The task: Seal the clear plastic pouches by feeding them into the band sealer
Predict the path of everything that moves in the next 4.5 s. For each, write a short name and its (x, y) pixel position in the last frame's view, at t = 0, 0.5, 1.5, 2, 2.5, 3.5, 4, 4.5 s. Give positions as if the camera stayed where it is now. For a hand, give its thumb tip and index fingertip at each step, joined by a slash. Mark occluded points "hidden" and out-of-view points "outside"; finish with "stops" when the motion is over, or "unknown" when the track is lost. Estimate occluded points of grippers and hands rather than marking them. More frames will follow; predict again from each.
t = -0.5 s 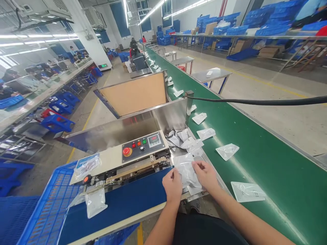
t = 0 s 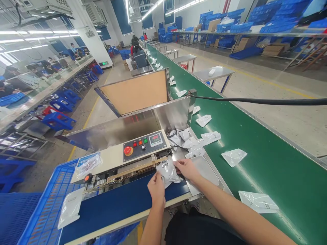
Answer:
clear plastic pouch: (168, 172) (69, 224) (69, 224) (69, 224) hidden hidden hidden hidden
clear plastic pouch: (258, 202) (227, 190) (186, 175) (161, 177) (135, 187) (135, 187) hidden hidden
clear plastic pouch: (234, 157) (234, 157) (234, 157) (234, 157) (211, 164) (187, 172) (164, 175) (138, 185)
clear plastic pouch: (211, 137) (211, 137) (211, 137) (211, 137) (211, 137) (211, 137) (211, 137) (251, 185)
left hand: (160, 171)/(161, 173) (160, 179)/(162, 177) (177, 166)/(180, 172) (152, 172)/(152, 172) (160, 180)/(162, 178) (178, 165)/(180, 171) (156, 171)/(157, 172) (156, 181)/(158, 179)

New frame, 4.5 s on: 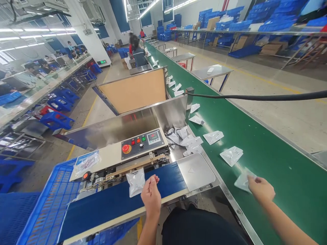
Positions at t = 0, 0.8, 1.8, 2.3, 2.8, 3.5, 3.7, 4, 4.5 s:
clear plastic pouch: (245, 180) (186, 173) (142, 178) (114, 192) (114, 192) hidden hidden hidden hidden
clear plastic pouch: (231, 156) (231, 156) (249, 177) (197, 167) (176, 166) (144, 179) (133, 182) stops
clear plastic pouch: (213, 137) (213, 137) (213, 137) (213, 137) (213, 137) (236, 160) (240, 164) (204, 162) (182, 168)
left hand: (154, 178)/(156, 176) (177, 166)/(179, 176) (142, 184)/(143, 181) (188, 166)/(192, 169) (170, 161)/(172, 164) (135, 183)/(137, 181) (154, 173)/(156, 173) (195, 166)/(194, 162) (174, 160)/(175, 164)
right hand: (248, 167)/(248, 173) (189, 163)/(190, 168) (250, 160)/(252, 169) (195, 168)/(193, 164) (180, 157)/(188, 157) unknown

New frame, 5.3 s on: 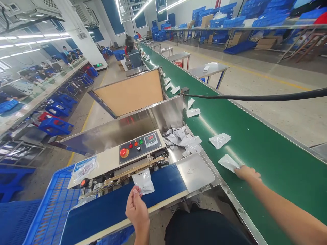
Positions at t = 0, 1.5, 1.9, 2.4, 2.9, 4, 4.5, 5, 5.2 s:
clear plastic pouch: (143, 182) (62, 217) hidden hidden hidden hidden hidden hidden hidden
clear plastic pouch: (228, 163) (181, 167) (161, 172) (138, 183) (115, 195) (115, 195) hidden hidden hidden
clear plastic pouch: (220, 141) (220, 141) (220, 141) (239, 161) (245, 168) (177, 172) (155, 178) (133, 186) (123, 191)
clear plastic pouch: (193, 113) (193, 113) (193, 113) (193, 113) (193, 113) (193, 113) (193, 113) (214, 143) (211, 136)
left hand: (135, 189)/(135, 187) (174, 163)/(177, 165) (157, 170)/(159, 172) (136, 190)/(137, 189) (165, 171)/(165, 170) (171, 162)/(174, 168) (146, 176)/(150, 177) (139, 197)/(143, 194) (160, 182)/(162, 180)
right hand: (235, 167)/(237, 167) (187, 158)/(189, 163) (167, 162)/(171, 168) unknown

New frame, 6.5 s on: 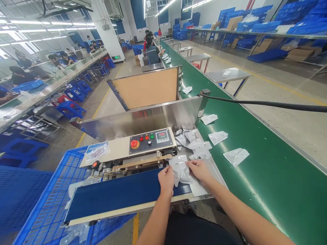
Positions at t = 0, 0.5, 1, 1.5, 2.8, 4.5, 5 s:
clear plastic pouch: (180, 170) (154, 175) (154, 175) (154, 175) hidden hidden hidden
clear plastic pouch: (201, 154) (201, 152) (198, 148) (192, 174) (141, 177) hidden hidden
clear plastic pouch: (236, 157) (236, 157) (236, 157) (236, 157) hidden (152, 174) (94, 192)
clear plastic pouch: (218, 137) (218, 137) (218, 137) (218, 137) (218, 137) hidden (212, 165)
left hand: (173, 163)/(175, 168) (138, 178)/(139, 176) (182, 166)/(182, 160) (187, 169)/(192, 175) (151, 178)/(152, 177) (143, 177)/(144, 176) (200, 171)/(198, 163)
right hand: (185, 161)/(189, 168) (204, 149)/(208, 152) (201, 152)/(202, 155) (195, 170)/(192, 172) unknown

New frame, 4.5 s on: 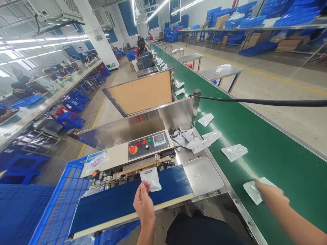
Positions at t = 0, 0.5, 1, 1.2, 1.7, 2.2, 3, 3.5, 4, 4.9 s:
clear plastic pouch: (150, 179) (90, 203) (90, 203) (90, 203) hidden hidden hidden hidden hidden hidden
clear plastic pouch: hidden (208, 165) (187, 174) (180, 171) (158, 178) (134, 185) (134, 185) (134, 185) hidden hidden
clear plastic pouch: (235, 152) (235, 152) (235, 152) (235, 152) (235, 152) (246, 160) (184, 170) (163, 176) (138, 183) (138, 183)
clear plastic pouch: (212, 137) (212, 137) (212, 137) (212, 137) (212, 137) (212, 137) (212, 137) (212, 137) (244, 176) (188, 176)
left hand: (144, 183)/(145, 181) (199, 171)/(196, 164) (180, 168)/(184, 172) (174, 164)/(177, 168) (150, 176)/(149, 175) (159, 176)/(160, 174) (177, 165)/(180, 169) (154, 174)/(154, 173) (157, 180)/(158, 178) (181, 166)/(182, 170)

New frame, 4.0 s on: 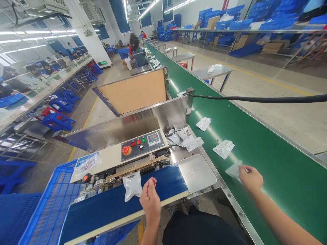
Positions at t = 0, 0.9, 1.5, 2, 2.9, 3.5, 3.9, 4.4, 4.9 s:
clear plastic pouch: (235, 171) (182, 175) (157, 178) (132, 186) (79, 209) hidden hidden hidden hidden
clear plastic pouch: (223, 148) (223, 148) (223, 148) (238, 163) (180, 171) (154, 178) (134, 182) (106, 196) (106, 196)
clear plastic pouch: (203, 124) (203, 124) (203, 124) (203, 124) (203, 124) (203, 124) (197, 137) (187, 161) (182, 172)
left hand: (152, 180)/(153, 178) (176, 165)/(177, 168) (149, 172)/(151, 173) (137, 186)/(141, 184) (173, 164)/(175, 172) (145, 175)/(146, 176) (132, 192)/(134, 191) (181, 167)/(180, 162) (176, 165)/(179, 172)
right hand: (241, 161)/(241, 165) (189, 162)/(192, 169) (183, 155)/(183, 158) (241, 156)/(243, 163) (186, 162)/(187, 167) (177, 157)/(179, 162) unknown

